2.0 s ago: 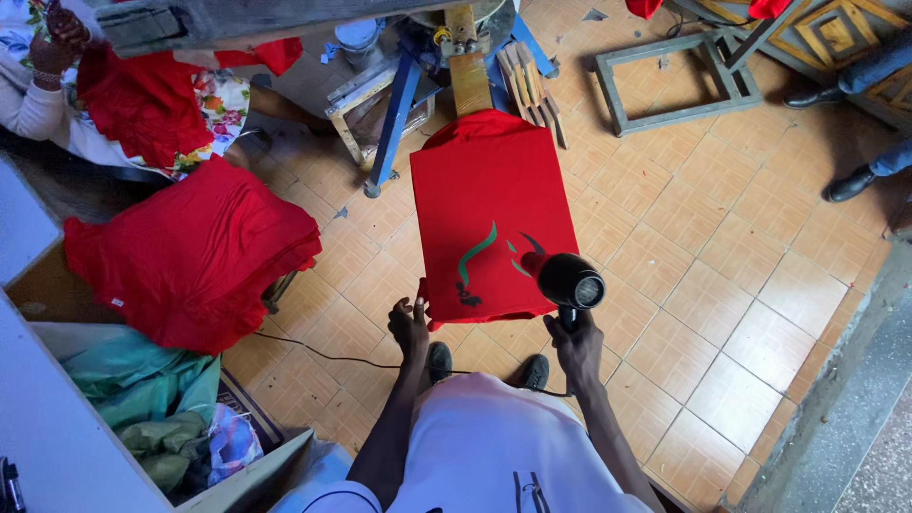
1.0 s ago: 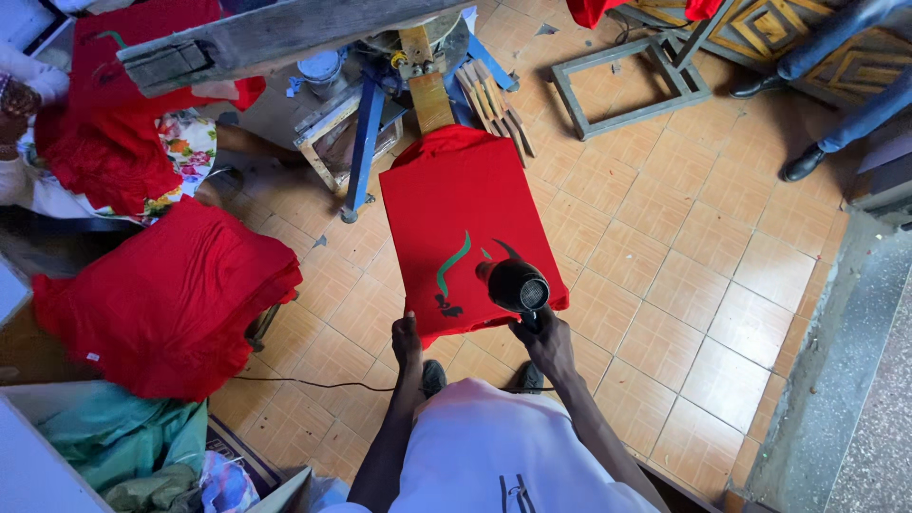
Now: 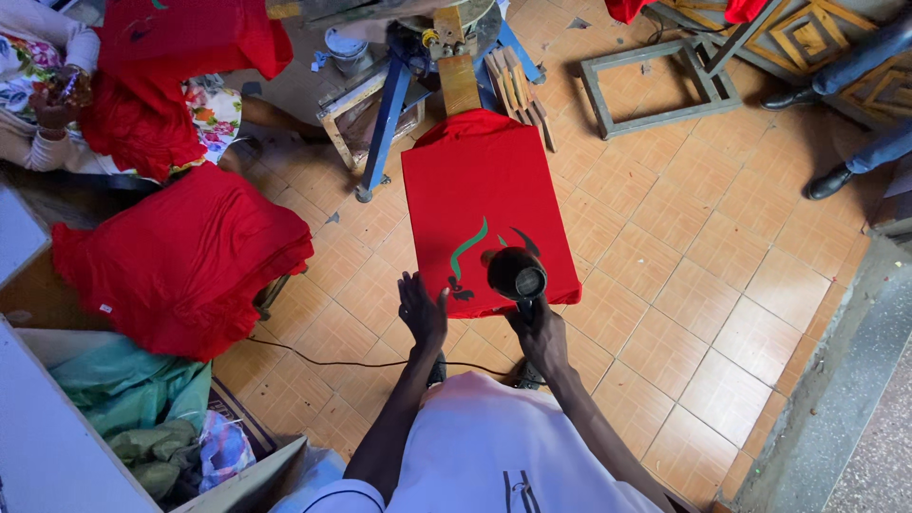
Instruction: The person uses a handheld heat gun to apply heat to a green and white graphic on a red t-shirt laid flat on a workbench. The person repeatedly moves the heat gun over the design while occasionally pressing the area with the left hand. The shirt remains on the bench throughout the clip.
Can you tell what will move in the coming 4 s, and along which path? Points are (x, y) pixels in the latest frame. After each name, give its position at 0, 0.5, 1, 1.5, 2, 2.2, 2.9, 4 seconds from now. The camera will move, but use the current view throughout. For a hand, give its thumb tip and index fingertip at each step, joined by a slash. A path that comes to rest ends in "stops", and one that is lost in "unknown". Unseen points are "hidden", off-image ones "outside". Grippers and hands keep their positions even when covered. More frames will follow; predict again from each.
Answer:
black hair dryer (heat gun): (516, 275) (504, 288) (499, 223) (506, 187) (496, 223) (489, 236) (483, 286) (515, 234)
left hand: (448, 288)/(417, 272) (465, 293)/(433, 270) (446, 298)/(411, 279) (398, 314)/(381, 308) (416, 283)/(417, 279) (435, 262)/(427, 247) (419, 237)/(411, 229) (498, 195)/(523, 206)
right hand: (507, 313)/(526, 305) (498, 327)/(515, 322) (488, 262)/(508, 246) (500, 222)/(512, 223) (490, 260)/(503, 257) (485, 272)/(498, 271) (487, 326)/(504, 321) (502, 270)/(516, 270)

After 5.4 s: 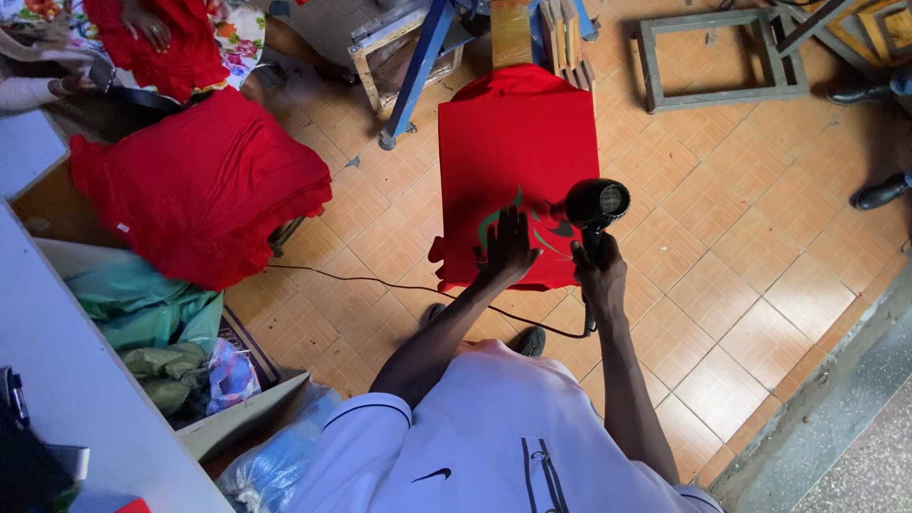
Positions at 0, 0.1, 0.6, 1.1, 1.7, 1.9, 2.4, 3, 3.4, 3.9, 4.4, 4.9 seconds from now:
black hair dryer (heat gun): (594, 205) (590, 204) (574, 227) (562, 245) (553, 258) (562, 256) (586, 253) (591, 256) (576, 256) (585, 258) (593, 258) (596, 263)
left hand: (541, 252)/(523, 212) (538, 255)/(517, 213) (519, 256)/(497, 222) (511, 256)/(487, 222) (495, 255)/(468, 225) (490, 253)/(458, 224) (540, 307)/(535, 259) (463, 241)/(428, 222) (422, 228)/(420, 246) (473, 247)/(441, 224) (542, 298)/(558, 277) (507, 262)/(488, 227)
right hand: (575, 241)/(587, 248) (570, 241)/(582, 247) (556, 265)/(566, 273) (545, 285)/(559, 291) (536, 299)/(551, 306) (544, 296)/(557, 304) (561, 291)/(573, 296) (564, 296)/(576, 298) (553, 298)/(565, 298) (559, 297)/(571, 297) (563, 298)/(577, 300) (565, 300)/(579, 303)

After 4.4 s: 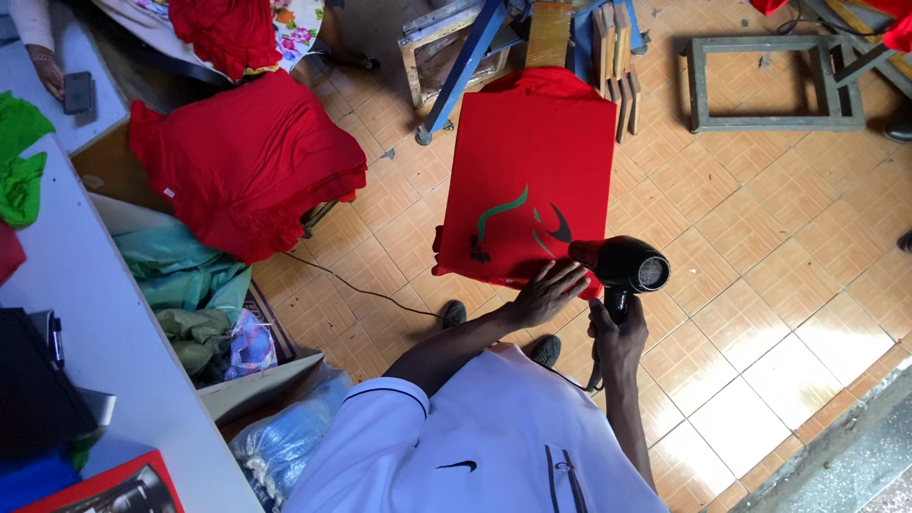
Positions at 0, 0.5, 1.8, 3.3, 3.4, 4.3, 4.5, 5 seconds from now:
black hair dryer (heat gun): (628, 265) (631, 269) (541, 262) (536, 233) (552, 235) (621, 249) (632, 257) (621, 266)
left hand: (567, 302)/(587, 283) (536, 262)/(521, 225) (425, 242)/(432, 247) (425, 231)/(412, 231) (441, 235)/(408, 230) (554, 313)/(548, 263) (572, 338)/(588, 294) (523, 274)/(502, 238)
right hand: (593, 301)/(607, 305) (595, 304)/(609, 308) (536, 305)/(550, 308) (524, 278)/(537, 279) (538, 279)/(550, 281) (583, 286)/(596, 285) (594, 294)/(607, 292) (586, 303)/(599, 302)

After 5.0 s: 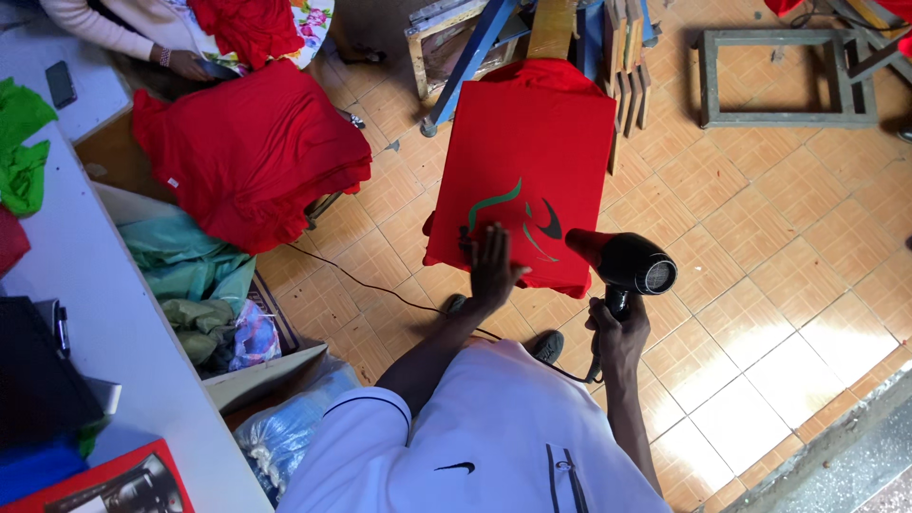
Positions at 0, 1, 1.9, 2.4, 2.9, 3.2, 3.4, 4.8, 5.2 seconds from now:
black hair dryer (heat gun): (631, 264) (530, 243) (500, 235) (570, 238) (569, 242) (593, 244) (615, 246) (610, 229) (546, 225)
left hand: (530, 269)/(509, 232) (440, 232)/(448, 239) (427, 262)/(430, 268) (437, 265)/(431, 279) (460, 263)/(456, 279) (470, 262)/(472, 273) (468, 261)/(473, 272) (486, 257)/(495, 267) (478, 252)/(481, 260)
right hand: (595, 300)/(608, 300) (519, 291)/(530, 285) (497, 282)/(509, 276) (546, 279)/(558, 274) (546, 288)/(558, 282) (566, 288)/(578, 284) (582, 286)/(592, 287) (585, 269)/(596, 262) (537, 267)/(545, 255)

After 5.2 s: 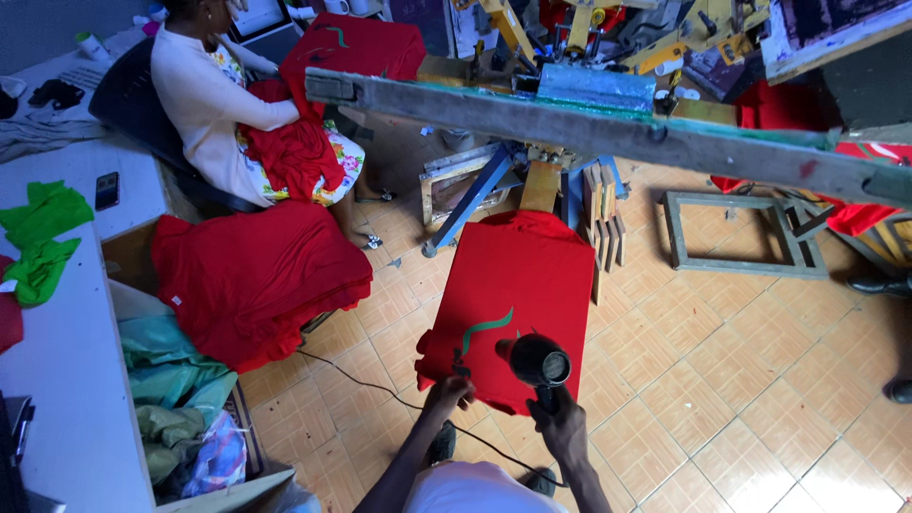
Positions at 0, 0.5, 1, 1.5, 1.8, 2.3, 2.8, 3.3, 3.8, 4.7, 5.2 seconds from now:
black hair dryer (heat gun): (539, 362) (538, 357) (517, 348) (552, 352) (543, 363) (598, 379) (557, 369) (477, 366) (481, 380) (498, 373) (493, 375)
left hand: (473, 381)/(475, 389) (434, 345)/(437, 360) (419, 333)/(440, 343) (426, 334)/(419, 348) (481, 358)/(455, 330) (545, 432)/(546, 389) (461, 370)/(428, 346) (433, 350)/(429, 358) (434, 356)/(438, 366) (396, 360)/(406, 362) (407, 361)/(416, 365)
right hand: (531, 403)/(538, 392) (522, 392)/(531, 391) (503, 384)/(512, 383) (539, 389)/(548, 383) (532, 400)/(543, 410) (576, 411)/(585, 422) (534, 404)/(542, 414) (465, 402)/(482, 405) (470, 418)/(486, 421) (478, 407)/(486, 422) (480, 410)/(489, 424)

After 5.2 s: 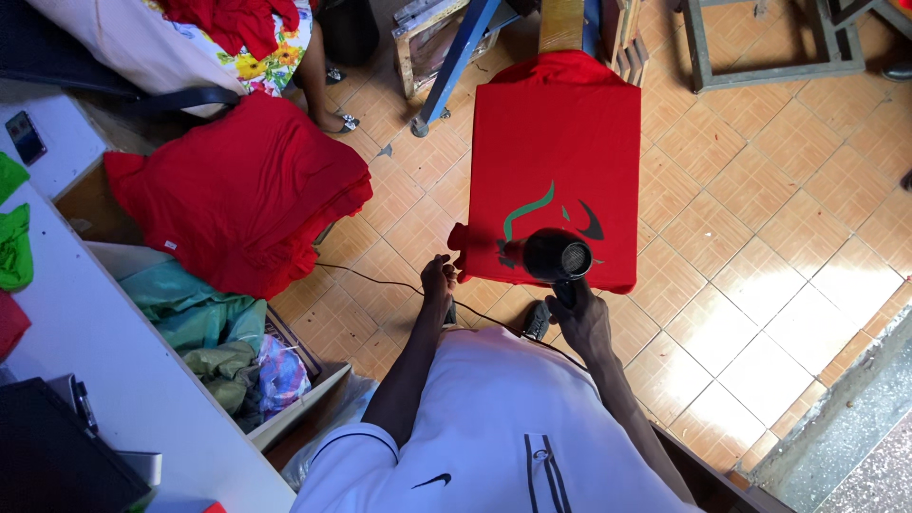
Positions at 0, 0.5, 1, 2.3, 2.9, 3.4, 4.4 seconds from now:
black hair dryer (heat gun): (554, 255) (550, 251) (554, 247) (566, 240) (577, 237) (641, 243) (611, 235)
left hand: (438, 252)/(448, 254) (440, 252)/(451, 254) (489, 241)/(463, 233) (508, 239)/(489, 210) (570, 296)/(563, 262) (523, 241)/(499, 208) (515, 256)/(491, 221)
right hand: (548, 294)/(559, 306) (538, 290)/(551, 302) (539, 285)/(549, 299) (547, 281)/(565, 282) (553, 276)/(572, 278) (604, 279)/(619, 284) (574, 273)/(587, 283)

